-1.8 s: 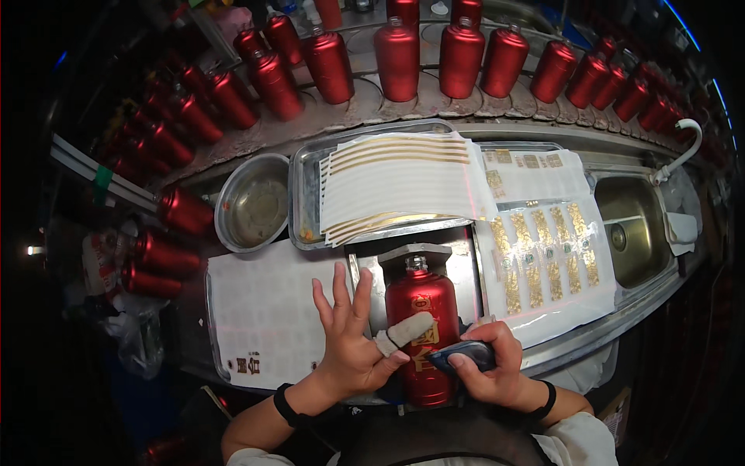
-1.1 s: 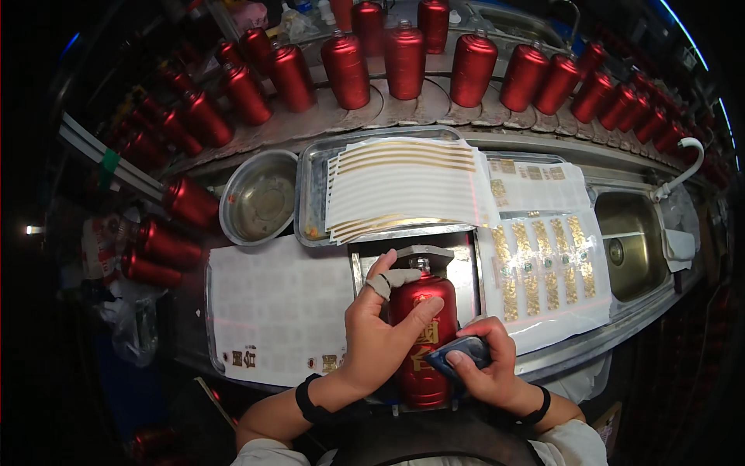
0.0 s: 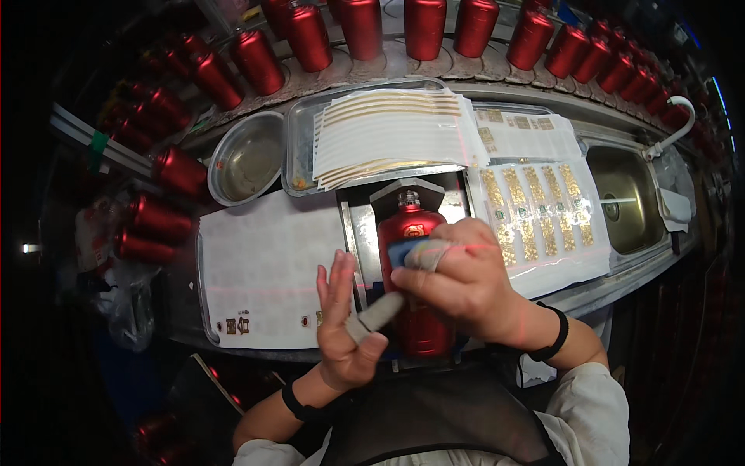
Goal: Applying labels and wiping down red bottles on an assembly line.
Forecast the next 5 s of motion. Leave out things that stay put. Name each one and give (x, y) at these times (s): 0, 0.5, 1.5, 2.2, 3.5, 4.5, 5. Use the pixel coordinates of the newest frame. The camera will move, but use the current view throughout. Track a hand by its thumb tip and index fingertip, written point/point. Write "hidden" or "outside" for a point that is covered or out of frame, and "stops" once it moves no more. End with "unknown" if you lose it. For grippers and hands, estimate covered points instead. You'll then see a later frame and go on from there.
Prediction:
blue squeegee: (407, 253) (471, 286) (601, 254) hidden hidden hidden hidden
gold decal band with green seal: (576, 206) (576, 206) (572, 199) (616, 203) (426, 337) (427, 329) (427, 330)
left hand: (387, 339)/(396, 296) (414, 306)/(380, 246) (377, 299)/(358, 249) (336, 283)/(325, 236) (376, 337)/(361, 281) (370, 321)/(363, 278) (375, 313)/(370, 275)
right hand: (422, 298)/(414, 283) (458, 298)/(473, 281) (592, 223)/(601, 227) (626, 203)/(629, 202) (484, 318)/(484, 316) (481, 314)/(481, 314) (474, 305)/(474, 298)

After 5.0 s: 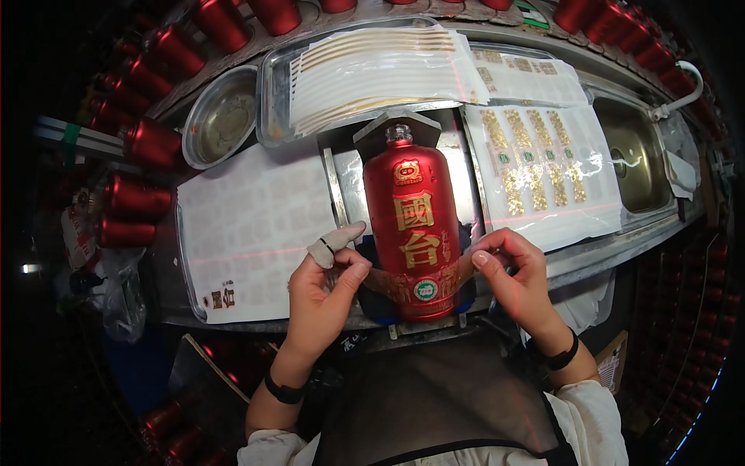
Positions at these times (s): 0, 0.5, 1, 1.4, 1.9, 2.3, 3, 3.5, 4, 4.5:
blue squeegee: hidden hidden hidden hidden hidden hidden hidden hidden (461, 284) (445, 299)
left hand: (367, 270)/(359, 228) (416, 290)/(362, 212) (418, 296)/(367, 214) (420, 299)/(368, 212) (409, 286)/(364, 213) (416, 305)/(372, 221) (418, 307)/(366, 220) (429, 281)/(377, 206) (416, 299)/(374, 227) (419, 300)/(376, 226)
right hand: (475, 259)/(474, 250) (441, 280)/(460, 225) (445, 278)/(459, 223) (444, 287)/(459, 226) (455, 264)/(460, 220) (450, 284)/(461, 221) (447, 296)/(458, 223) (449, 269)/(456, 223) (457, 285)/(462, 267) (464, 314)/(445, 312)

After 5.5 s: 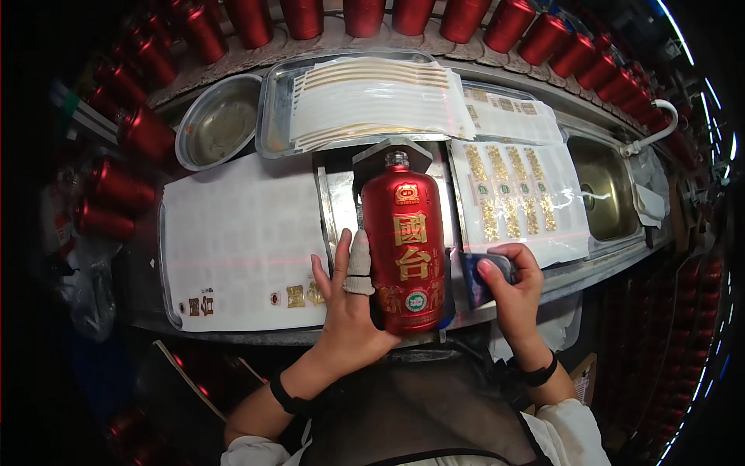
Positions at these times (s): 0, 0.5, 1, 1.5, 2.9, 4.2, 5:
blue squeegee: (485, 276) (465, 348) (466, 303) hidden (456, 282) (475, 271) (435, 318)
left hand: (416, 326)/(367, 236) (411, 329)/(395, 252) (408, 291)/(369, 232) (362, 295)/(356, 231) (399, 295)/(344, 231) (403, 322)/(342, 229) (388, 322)/(398, 289)
right hand: (475, 271)/(485, 257) (453, 353)/(442, 346) (455, 301)/(474, 284) (384, 387)/(366, 381) (445, 279)/(442, 274) (463, 273)/(472, 257) (440, 338)/(434, 340)

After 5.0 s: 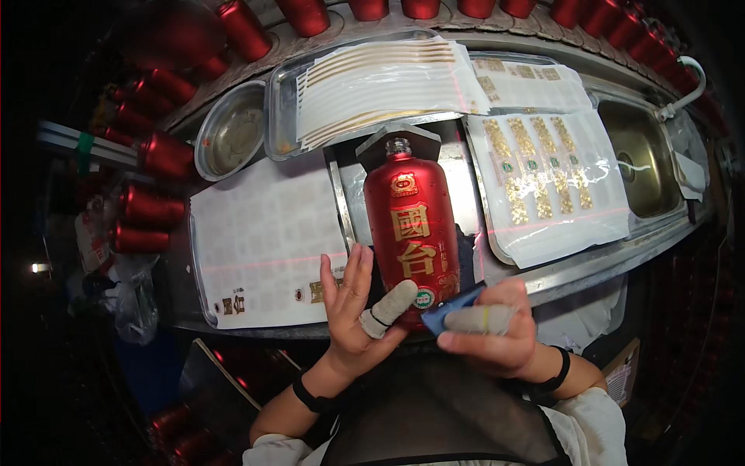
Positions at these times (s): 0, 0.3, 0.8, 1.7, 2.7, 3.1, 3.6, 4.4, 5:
blue squeegee: (452, 312) (449, 329) (457, 292) (486, 290) (473, 158) (567, 318) (487, 360) (494, 352) hidden
gold decal band with green seal: (425, 297) (438, 291) (431, 295) hidden (434, 284) stops
thin gold strip: hidden hidden hidden hidden hidden (476, 287) (433, 335) (435, 315) (430, 317)
left hand: (409, 315)/(413, 281) (430, 323)/(415, 266) (430, 315)/(388, 245) (439, 336)/(440, 276) (413, 80)/(426, 48) (397, 312)/(417, 262) (404, 339)/(399, 293) (408, 313)/(369, 250) (391, 321)/(355, 259)
right hand: (459, 333)/(448, 337) (461, 342)/(452, 348) (460, 304)/(453, 291) (485, 285)/(483, 269) (436, 93)/(449, 92) (558, 271)/(555, 267) (454, 340)/(462, 332) (468, 311)/(476, 311) (458, 312)/(473, 308)

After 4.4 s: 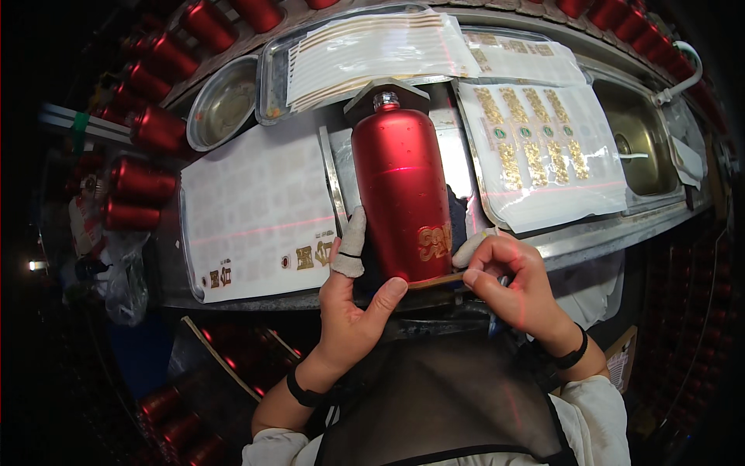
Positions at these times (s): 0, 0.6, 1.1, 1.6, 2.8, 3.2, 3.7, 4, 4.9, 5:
blue squeegee: (496, 320) hidden hidden hidden hidden hidden hidden (493, 301) (489, 309) (486, 309)
gold decal band with green seal: (434, 240) (434, 241) (434, 241) (430, 239) (419, 245) (429, 245) (430, 244) (433, 242) (406, 250) (424, 240)
thin gold strip: (433, 281) (428, 284) (413, 282) (424, 276) (427, 278) (419, 281) (425, 279) (454, 272) (453, 281) (430, 284)
left hand: (404, 279)/(363, 213) (387, 287)/(349, 222) (393, 320)/(391, 279) (385, 314)/(397, 278) (403, 301)/(423, 277) (405, 282)/(394, 237) (399, 303)/(404, 276) (426, 276)/(444, 247) (425, 274)/(453, 253) (419, 275)/(425, 240)
right hand: (467, 276)/(475, 277) (457, 277)/(473, 274) (430, 279)/(465, 262) (449, 270)/(457, 270) (449, 276)/(460, 269) (448, 279)/(457, 270) (453, 277)/(463, 269) (459, 268)/(466, 262) (459, 276)/(467, 270) (453, 278)/(460, 270)

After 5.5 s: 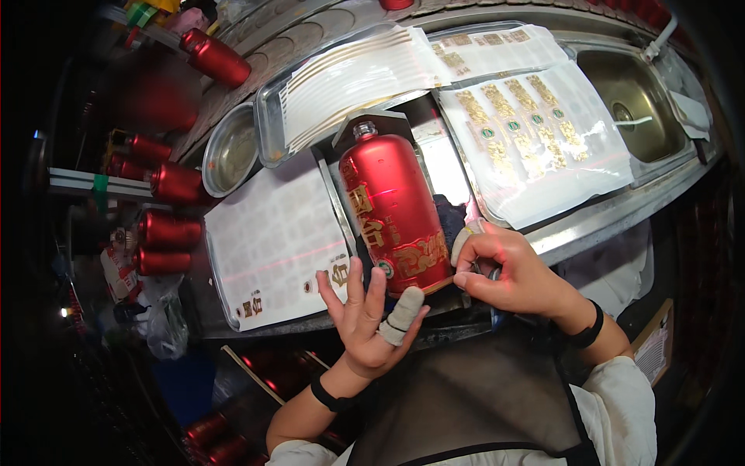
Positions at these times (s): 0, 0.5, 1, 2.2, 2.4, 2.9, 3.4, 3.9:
blue squeegee: (496, 312) (492, 313) (493, 312) (495, 310) (489, 320) (479, 321) (470, 322) (460, 323)
left hand: (414, 308)/(416, 286) (419, 304)/(387, 261) (429, 303)/(448, 284) (432, 287)/(421, 254) (412, 308)/(377, 269) (413, 321)/(388, 287) (411, 319)/(398, 286) (414, 318)/(407, 290)
right hand: (460, 282)/(470, 275) (457, 283)/(465, 277) (459, 280)/(466, 273) (460, 275)/(467, 271) (452, 288)/(463, 276) (407, 295)/(439, 254) (409, 294)/(437, 252) (427, 289)/(441, 255)

